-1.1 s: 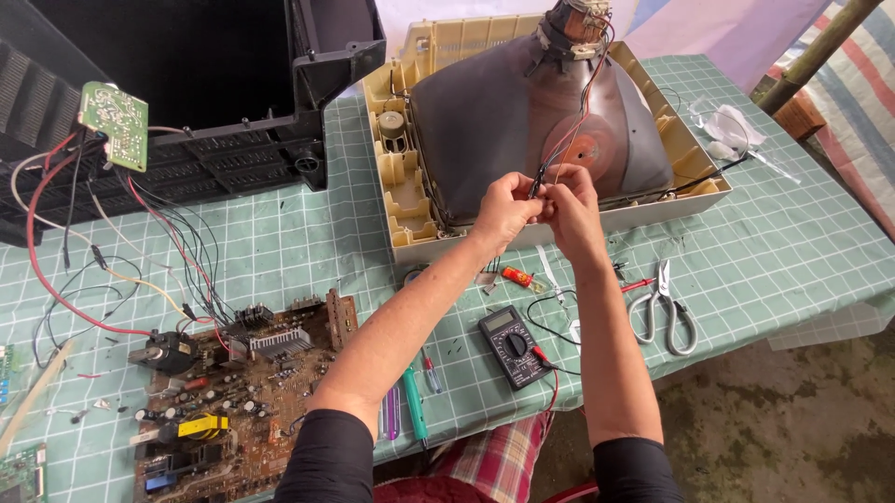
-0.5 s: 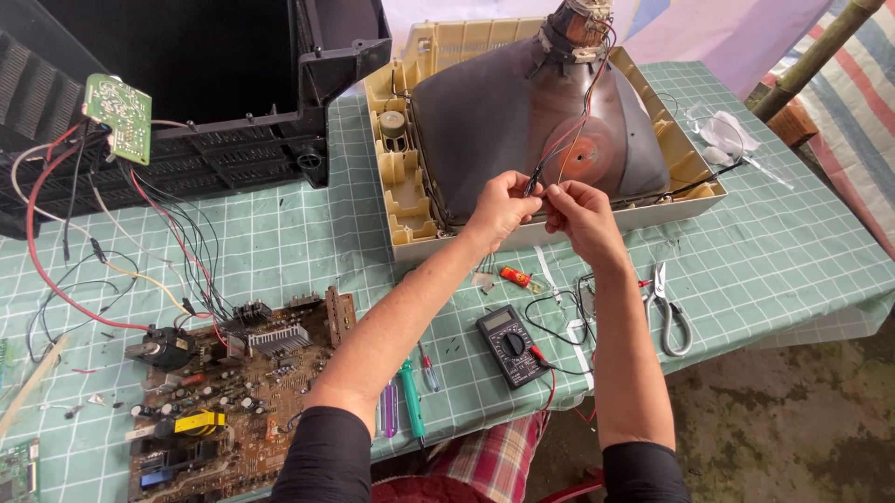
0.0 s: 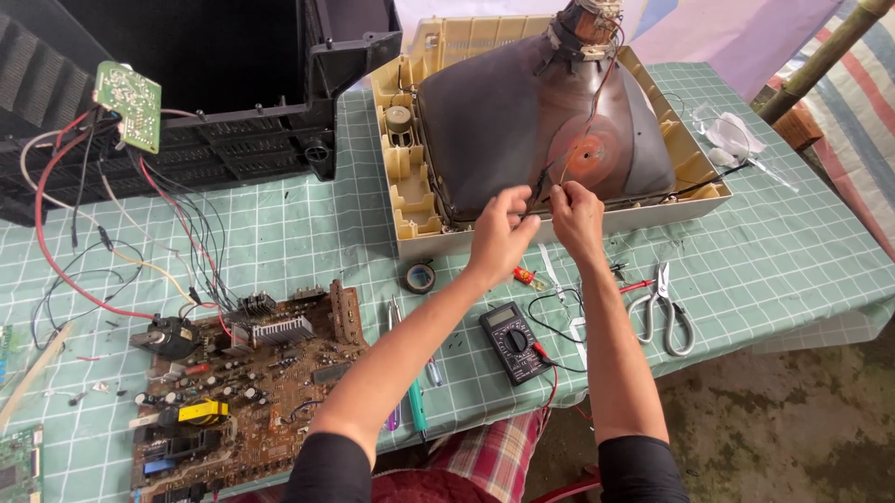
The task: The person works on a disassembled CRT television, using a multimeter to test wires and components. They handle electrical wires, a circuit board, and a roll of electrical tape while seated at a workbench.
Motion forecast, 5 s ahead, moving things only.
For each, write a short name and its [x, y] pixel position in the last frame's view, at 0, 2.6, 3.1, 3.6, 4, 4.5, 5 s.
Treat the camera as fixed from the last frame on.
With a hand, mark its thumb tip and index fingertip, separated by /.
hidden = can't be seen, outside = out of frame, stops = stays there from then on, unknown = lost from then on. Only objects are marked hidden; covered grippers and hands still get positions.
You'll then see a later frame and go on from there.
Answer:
red and brown CRT yoke wire bundle: [544, 179] hidden [478, 247] stops
thin black and red wire bundle: [199, 240] [221, 234] [226, 238] [221, 236] [223, 230] [221, 232] [234, 233]
thin gray-white wire: [123, 212] [145, 238] [163, 235] [158, 231] [155, 233] [125, 234] [119, 223]
right hand: [557, 187]/[553, 200] [211, 279]/[220, 276] [245, 276]/[247, 283] [235, 288]/[243, 288] [249, 282]/[261, 287] [246, 284]/[250, 285] [262, 292]/[266, 290]

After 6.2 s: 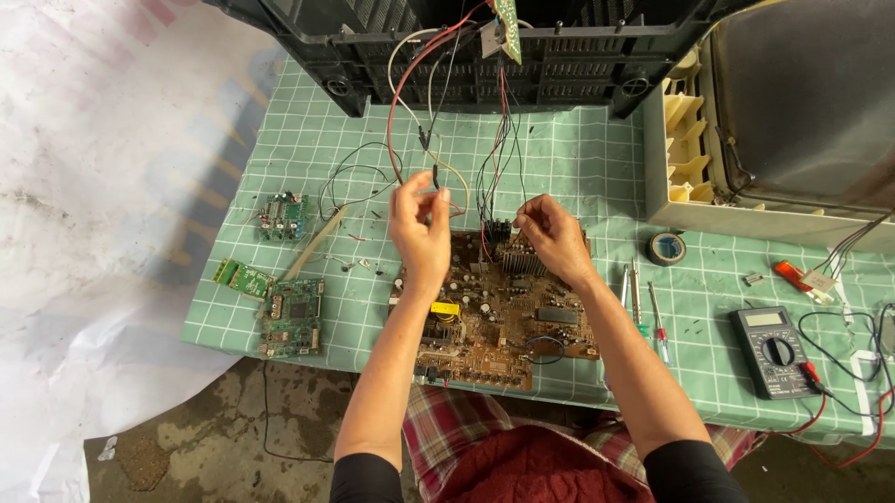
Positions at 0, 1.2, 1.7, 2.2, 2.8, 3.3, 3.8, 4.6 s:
thin black and red wire bundle: [501, 154] [520, 165] [516, 166] [517, 162] [520, 159] [514, 166] [517, 161] [515, 152]
left hand: [441, 193]/[432, 178] [495, 228]/[492, 207] [481, 234]/[477, 218] [479, 231]/[477, 224] [510, 231]/[498, 222] [512, 236]/[514, 226] [534, 227]/[533, 221] [530, 225]/[519, 210]
right hand: [522, 219]/[522, 220] [521, 231]/[523, 236] [525, 228]/[528, 233] [526, 224]/[528, 231] [530, 227]/[531, 233] [524, 239]/[526, 231] [521, 232]/[525, 239] [519, 238]/[516, 235]

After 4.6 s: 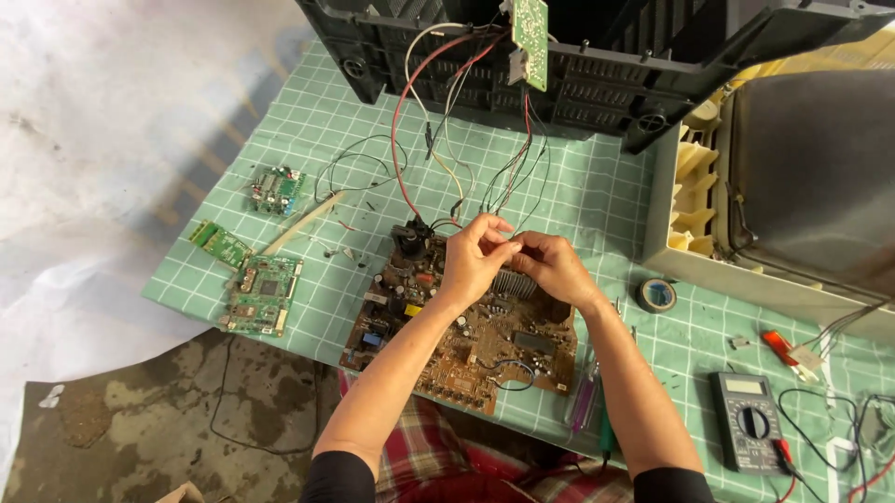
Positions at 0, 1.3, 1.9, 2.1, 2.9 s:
left hand: [520, 247]/[511, 229] [492, 235]/[505, 215] [491, 253]/[480, 209] [491, 255]/[476, 211] [491, 254]/[474, 220]
right hand: [506, 258]/[504, 255] [513, 234]/[518, 236] [519, 224]/[521, 233] [527, 225]/[539, 217] [500, 248]/[499, 248]

